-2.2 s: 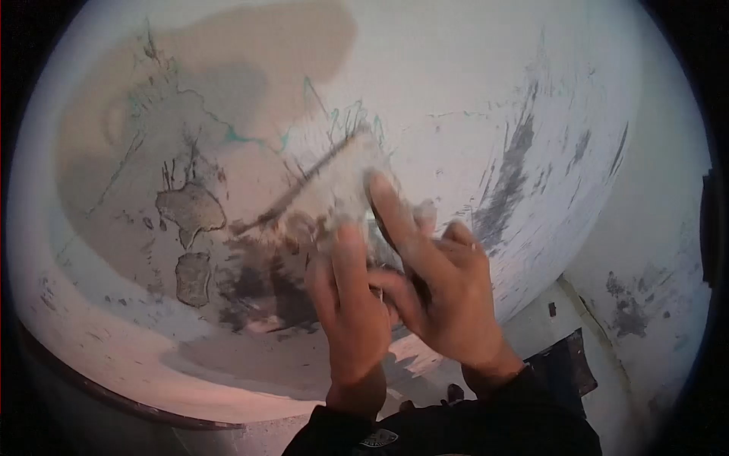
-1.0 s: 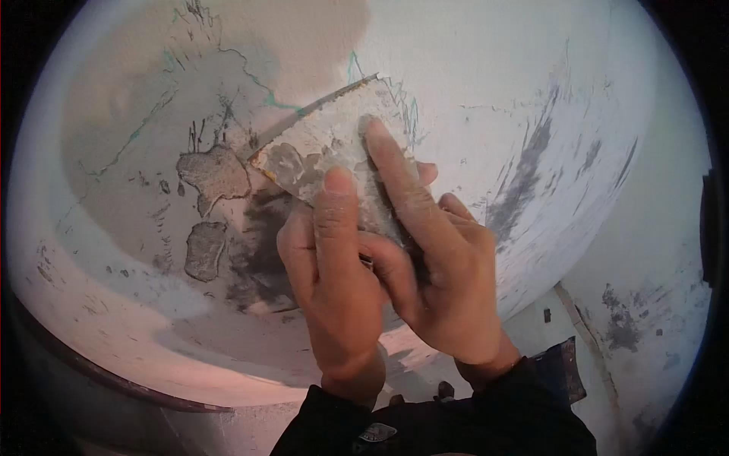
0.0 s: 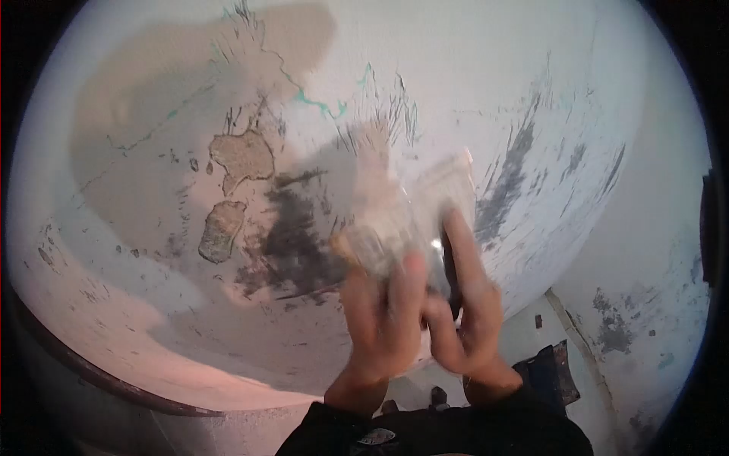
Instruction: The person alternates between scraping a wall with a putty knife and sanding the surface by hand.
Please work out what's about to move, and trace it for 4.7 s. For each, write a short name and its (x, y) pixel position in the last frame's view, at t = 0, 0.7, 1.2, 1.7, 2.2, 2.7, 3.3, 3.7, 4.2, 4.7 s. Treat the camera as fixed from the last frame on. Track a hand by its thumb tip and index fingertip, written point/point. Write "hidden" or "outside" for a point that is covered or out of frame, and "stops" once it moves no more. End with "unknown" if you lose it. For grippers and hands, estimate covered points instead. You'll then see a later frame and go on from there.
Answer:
metal putty knife: (410, 217) (521, 307) (531, 305) (484, 209) (400, 159) (389, 106) (378, 126) (367, 125) (359, 122) (361, 111)
folded reddish-brown sandpaper: hidden (400, 366) (372, 376) (328, 389) (206, 219) (248, 187) (248, 208) (254, 207) (245, 206) (246, 206)
left hand: (398, 250)/(420, 251) (407, 367)/(403, 372) outside (337, 380)/(334, 380) (363, 220)/(396, 176) (391, 157)/(400, 134) (364, 166)/(398, 126) (360, 172)/(390, 128) (358, 177)/(385, 129) (366, 167)/(396, 113)
right hand: (418, 289)/(444, 213) (520, 325)/(515, 319) (544, 318)/(540, 320) (513, 246)/(509, 214) (411, 215)/(437, 139) (399, 200)/(431, 115) (397, 209)/(432, 116) (389, 208)/(418, 116) (386, 204)/(417, 117) (409, 192)/(424, 104)

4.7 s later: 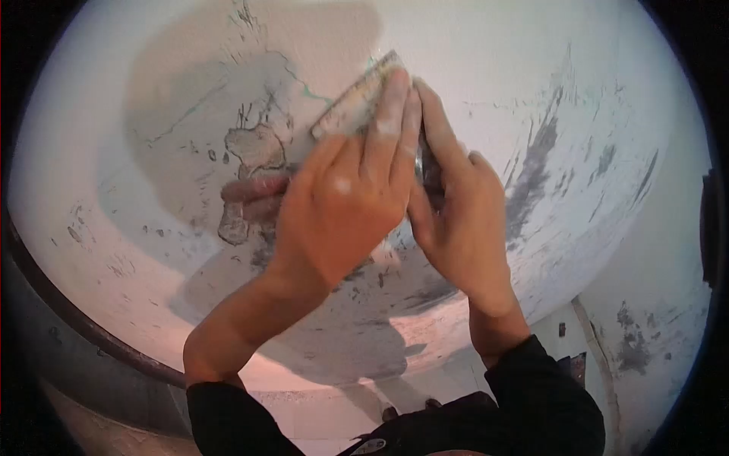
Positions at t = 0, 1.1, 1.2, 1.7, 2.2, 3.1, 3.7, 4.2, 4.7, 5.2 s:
metal putty knife: (364, 105) (527, 277) (545, 294) (411, 286) (299, 384) (236, 185) (249, 114) (255, 113) (251, 104) (242, 111)
folded reddish-brown sandpaper: (255, 194) (320, 443) (324, 444) (312, 408) (272, 387) (123, 247) (138, 172) (139, 175) (140, 178) (134, 186)
left hand: (371, 159)/(399, 106) (326, 432)/(317, 435) (336, 438)/(322, 438) (315, 398)/(311, 397) (292, 379)/(301, 371) (235, 237)/(186, 204) (275, 174)/(263, 95) (271, 160)/(263, 87) (264, 149)/(260, 77) (248, 149)/(251, 82)
right hand: (415, 185)/(427, 96) (522, 289)/(510, 291) (528, 292)/(517, 293) (439, 306)/(433, 272) (312, 394)/(305, 366) (264, 240)/(250, 157) (266, 181)/(268, 81) (276, 182)/(275, 88) (274, 171)/(272, 81) (270, 177)/(269, 87)

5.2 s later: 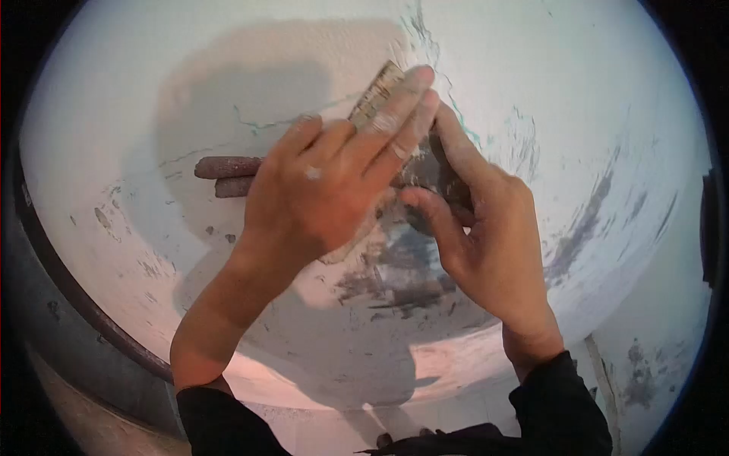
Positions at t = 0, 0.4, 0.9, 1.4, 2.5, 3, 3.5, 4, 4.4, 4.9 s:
metal putty knife: (401, 123) (432, 339) (399, 408) (342, 443) outside outside outside outside (186, 449) (177, 431)
folded reddish-brown sandpaper: (231, 174) (282, 360) (340, 425) outside outside outside outside outside (193, 455) (180, 305)
left hand: (392, 165)/(427, 98) (373, 389)/(382, 380) (400, 412)/(401, 393) (328, 438)/(345, 439) outside outside outside outside (176, 447)/(196, 443) (175, 425)/(187, 431)
right hand: (418, 200)/(440, 109) (445, 368)/(450, 341) (427, 414)/(422, 410) outside/(384, 448) outside outside outside outside outside/(183, 441) (179, 313)/(183, 293)

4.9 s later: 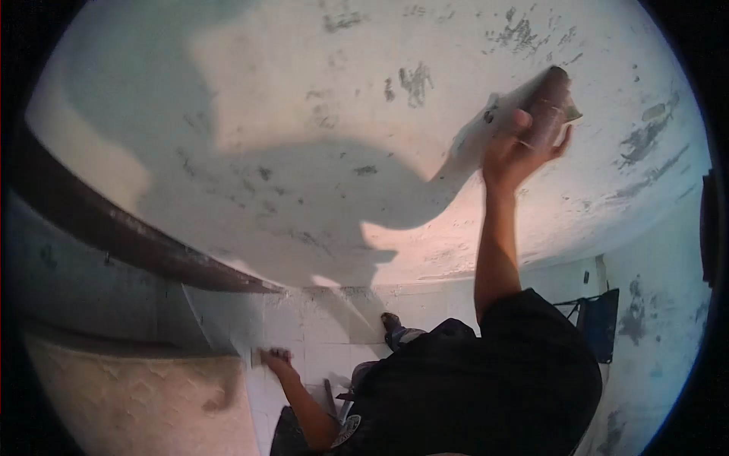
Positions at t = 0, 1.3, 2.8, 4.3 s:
metal putty knife: (260, 357) (226, 318) (281, 363) (269, 329)
folded reddish-brown sandpaper: (549, 105) (475, 156) hidden (472, 163)
left hand: (256, 348)/(273, 351) (227, 310)/(232, 323) (271, 344)/(281, 348) (285, 339)/(283, 339)
right hand: (521, 117)/(549, 89) (441, 149)/(487, 140) (479, 148)/(505, 125) (444, 167)/(485, 154)

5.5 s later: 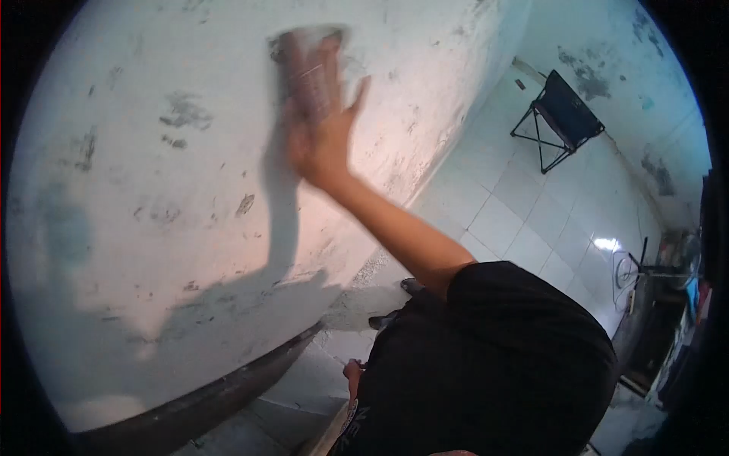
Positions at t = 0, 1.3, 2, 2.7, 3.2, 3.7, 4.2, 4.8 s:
metal putty knife: (355, 366) hidden hidden (380, 372) (383, 371) (392, 374) (380, 375) hidden
folded reddish-brown sandpaper: (310, 68) (269, 113) (305, 120) (376, 65) (397, 67) (356, 20) (417, 57) (333, 48)
left hand: (356, 351)/(355, 354) (389, 373)/(384, 373) (330, 377)/(335, 376) (354, 369)/(360, 369) (365, 370)/(375, 369) (370, 365)/(378, 367) (360, 360)/(366, 364) (368, 350)/(371, 355)
right hand: (289, 106)/(308, 56) (272, 141)/(268, 102) (292, 162)/(303, 118) (362, 91)/(370, 55) (379, 93)/(387, 55) (346, 42)/(341, 7) (378, 84)/(400, 48) (334, 83)/(342, 40)

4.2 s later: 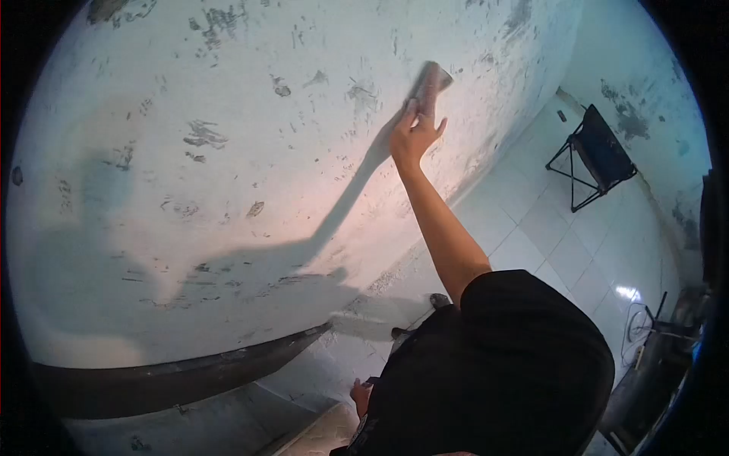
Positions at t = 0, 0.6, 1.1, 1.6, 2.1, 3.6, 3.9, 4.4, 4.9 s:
folded reddish-brown sandpaper: (432, 87) (342, 79) (285, 120) (329, 111) (415, 44) (259, 143) (285, 165) (291, 172) (362, 112)
left hand: (351, 366)/(357, 370) (360, 358)/(363, 363) (369, 357)/(369, 362) (347, 349)/(353, 354) (355, 362)/(358, 368) (347, 361)/(353, 365) (331, 357)/(336, 362) (312, 338)/(318, 341) (306, 339)/(303, 338)
right hand: (392, 111)/(414, 77) (342, 111)/(349, 72) (315, 149)/(287, 119) (345, 132)/(336, 103) (391, 73)/(406, 44) (263, 170)/(240, 145) (278, 182)/(283, 149) (276, 194)/(292, 161) (329, 127)/(360, 101)

